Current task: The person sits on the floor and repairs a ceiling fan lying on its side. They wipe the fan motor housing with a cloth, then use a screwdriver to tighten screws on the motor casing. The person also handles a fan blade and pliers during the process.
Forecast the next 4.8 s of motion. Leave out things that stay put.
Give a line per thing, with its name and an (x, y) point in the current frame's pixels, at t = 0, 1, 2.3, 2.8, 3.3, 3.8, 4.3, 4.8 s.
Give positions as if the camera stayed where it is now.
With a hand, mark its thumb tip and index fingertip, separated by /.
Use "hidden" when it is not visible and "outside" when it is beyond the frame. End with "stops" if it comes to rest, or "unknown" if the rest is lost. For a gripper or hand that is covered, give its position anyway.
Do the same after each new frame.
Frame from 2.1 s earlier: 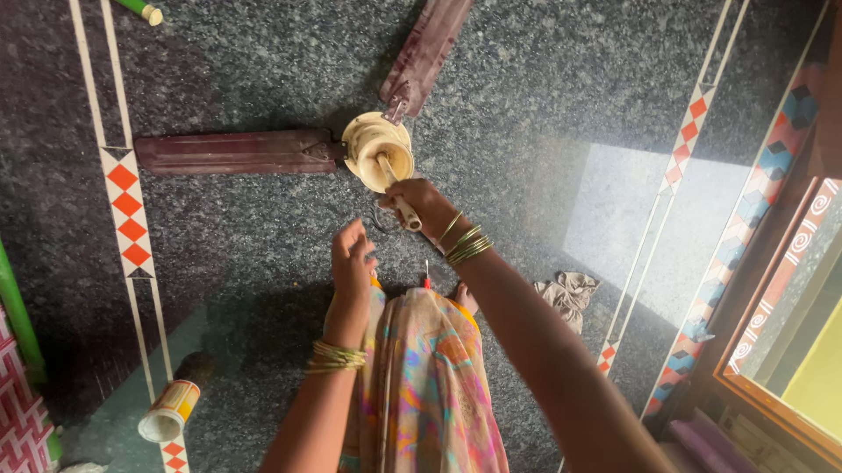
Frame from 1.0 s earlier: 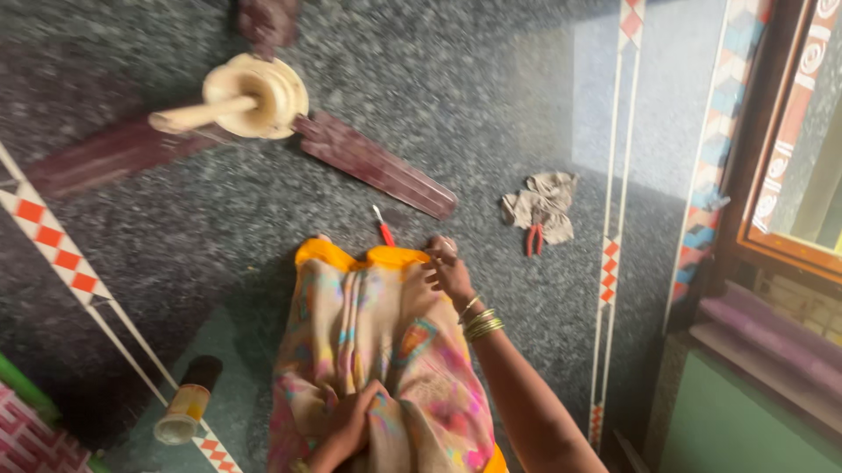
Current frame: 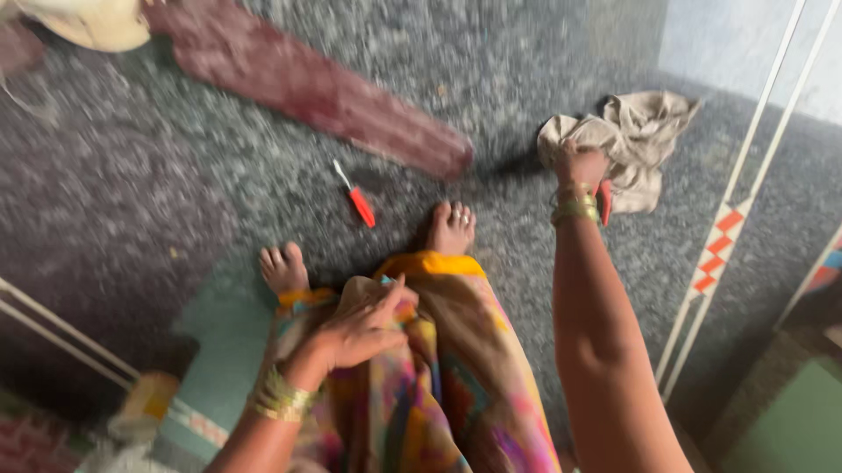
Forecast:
ceiling fan with cream motor and maroon blades: (86, 16) outside outside outside outside outside outside outside
red-handled screwdriver: (357, 198) (357, 198) (357, 198) (357, 198) (357, 198) (324, 170) (380, 9) (440, 132)
red-handled pliers: (603, 200) (603, 200) (603, 200) (603, 200) (603, 200) (603, 200) (603, 200) outside
left hand: (401, 346)/(407, 303) outside unknown
right hand: (567, 140)/(567, 155) (480, 264)/(489, 250) (467, 221)/(489, 140) (382, 112)/outside (425, 50)/outside (315, 188)/(336, 165) (381, 48)/(396, 20) outside

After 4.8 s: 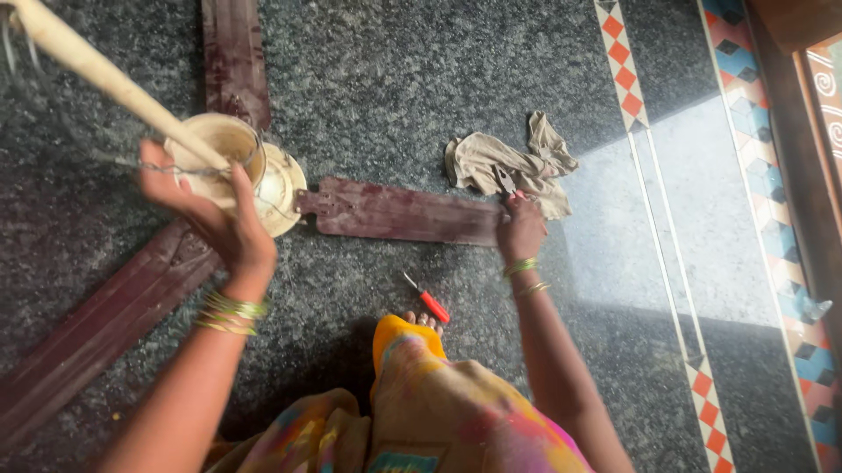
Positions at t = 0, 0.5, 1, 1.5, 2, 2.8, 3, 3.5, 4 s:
ceiling fan with cream motor and maroon blades: (250, 184) (260, 204) stops
beige cloth rag: (513, 167) (513, 167) (513, 167) (521, 174) (490, 159) (363, 331) (410, 251) (375, 251) (278, 337)
red-handled pliers: (513, 192) (527, 211) (421, 274) (332, 326) stops
left hand: (246, 172)/(165, 154) (315, 227)/(258, 201) (328, 266)/(324, 241) (312, 278)/(308, 257) (329, 293)/(330, 266) (233, 239)/(171, 173) (218, 248)/(229, 232) (104, 235)/(108, 214) (11, 217)/(59, 212)
right hand: (507, 209)/(510, 197) (521, 208)/(523, 203) (337, 326)/(330, 315) (499, 178)/(559, 166) (484, 179)/(511, 152) (381, 284)/(383, 262) (428, 216)/(445, 181) (408, 198)/(404, 186) (291, 298)/(295, 280)

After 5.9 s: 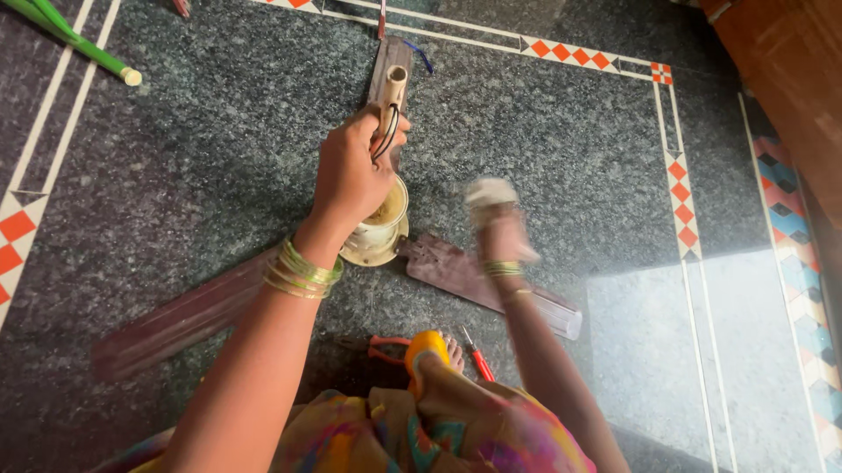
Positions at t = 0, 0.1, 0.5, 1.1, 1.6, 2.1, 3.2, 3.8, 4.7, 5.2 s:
ceiling fan with cream motor and maroon blades: (376, 226) (378, 218) (383, 216) (384, 217) (383, 217) (378, 219) (384, 215) (384, 211) (402, 207) (402, 208)
beige cloth rag: (492, 205) (547, 177) (434, 184) (403, 275) (439, 223) (407, 197) (444, 194) (540, 282) (464, 254) (555, 284)
left hand: (389, 143)/(403, 122) (388, 142)/(405, 118) (390, 139)/(414, 123) (403, 129)/(415, 118) (397, 133)/(409, 120) (392, 134)/(407, 121) (394, 131)/(401, 113) (386, 128)/(397, 115) (390, 143)/(395, 144) (380, 143)/(385, 153)
right hand: (490, 217)/(489, 208) (558, 175)/(563, 158) (435, 180)/(453, 159) (410, 240)/(412, 222) (456, 226)/(465, 220) (416, 218)/(412, 201) (461, 229)/(462, 212) (501, 265)/(517, 264) (465, 295)/(460, 280) (533, 279)/(544, 275)

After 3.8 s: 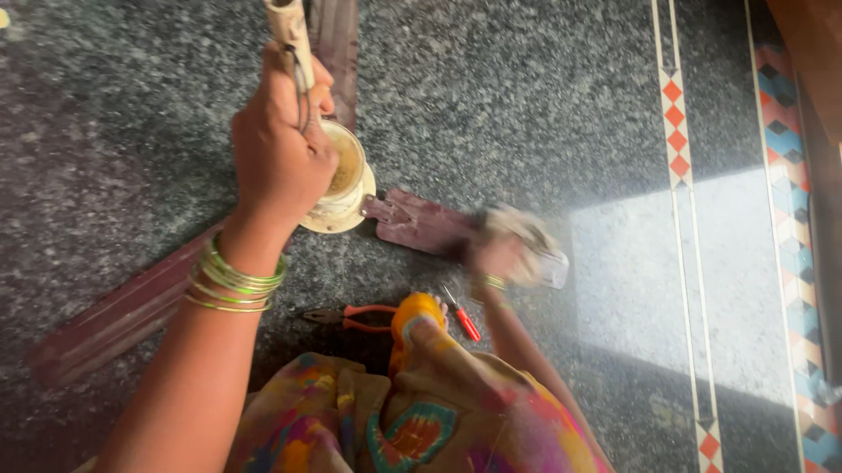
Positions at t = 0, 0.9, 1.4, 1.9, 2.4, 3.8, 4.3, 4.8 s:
beige cloth rag: (518, 244) (436, 219) (533, 245) (574, 254) (435, 216) (556, 253) (420, 217) (427, 212)
left hand: (308, 95)/(317, 78) (317, 116)/(324, 115) (306, 114)/(316, 125) (311, 114)/(320, 125) (310, 122)/(322, 132) (322, 105)/(327, 92) (308, 135)/(314, 121) (296, 127)/(293, 99)
right hand: (476, 229)/(494, 226) (439, 262)/(434, 246) (511, 241)/(522, 235) (564, 266)/(563, 251) (445, 257)/(438, 237) (524, 255)/(538, 238) (425, 254)/(419, 240) (426, 246)/(420, 234)

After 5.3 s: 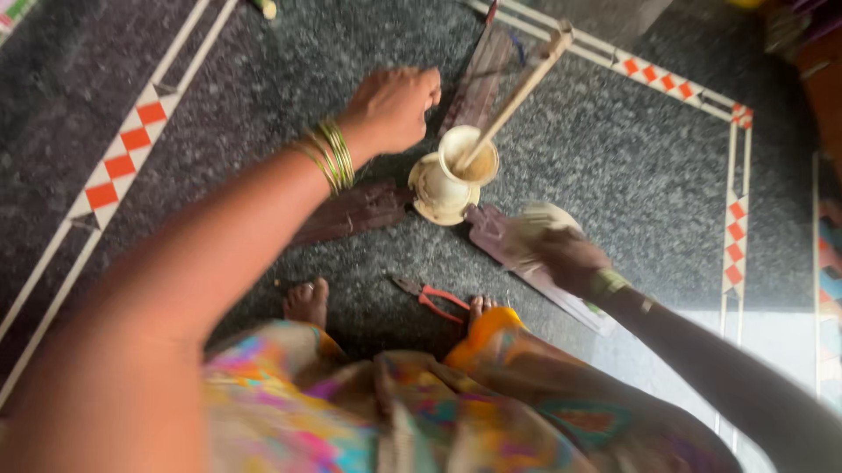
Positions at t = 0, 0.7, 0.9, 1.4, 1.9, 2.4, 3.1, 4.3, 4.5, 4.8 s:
ceiling fan with cream motor and maroon blades: (450, 181) (450, 181) (450, 181) (450, 181) (450, 181) (450, 181) (450, 181) (470, 167) stops
beige cloth rag: (539, 234) (325, 242) (396, 185) (338, 221) (519, 194) (505, 228) (391, 240) stops
red-handled screwdriver: (534, 321) (534, 321) (534, 321) (534, 321) (534, 321) (547, 305) (565, 282) (516, 179) stops
left hand: (417, 106)/(425, 102) (404, 68)/(423, 66) (401, 54)/(407, 52) (424, 71)/(423, 67) (431, 102)/(423, 78) (504, 248)/(480, 216) (446, 264)/(439, 242) (471, 238)/(485, 205) stops
right hand: (546, 255)/(524, 245) (303, 249)/(301, 233) (393, 228)/(398, 212) (336, 246)/(314, 227) (522, 235)/(517, 228) (515, 237)/(501, 224) (550, 289)/(559, 293) (528, 194)/(517, 190) (528, 195)/(517, 189) (524, 193)/(524, 190)

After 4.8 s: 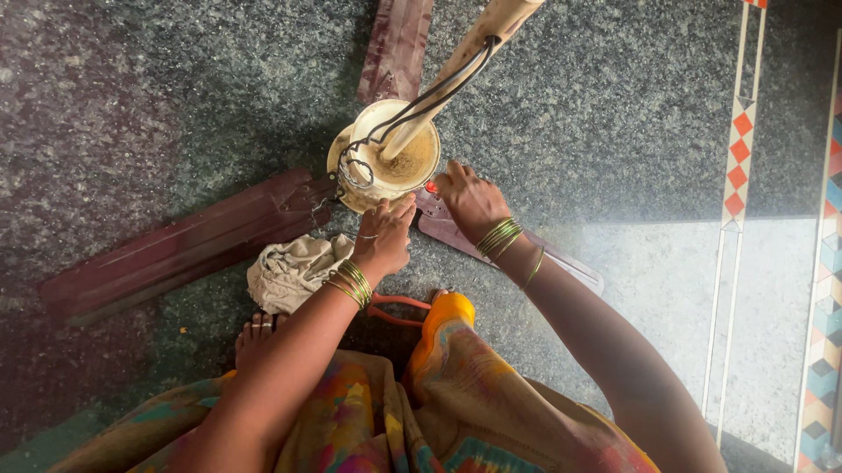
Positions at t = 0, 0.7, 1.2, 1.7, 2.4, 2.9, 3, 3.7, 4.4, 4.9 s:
right hand: (450, 188)/(450, 186) (427, 194)/(451, 184) (424, 192)/(444, 173) (430, 192)/(457, 176) (449, 188)/(449, 170) (429, 179)/(454, 166) (429, 181)/(455, 173) (439, 185)/(453, 176) (452, 192)/(439, 180) (447, 181)/(449, 170)

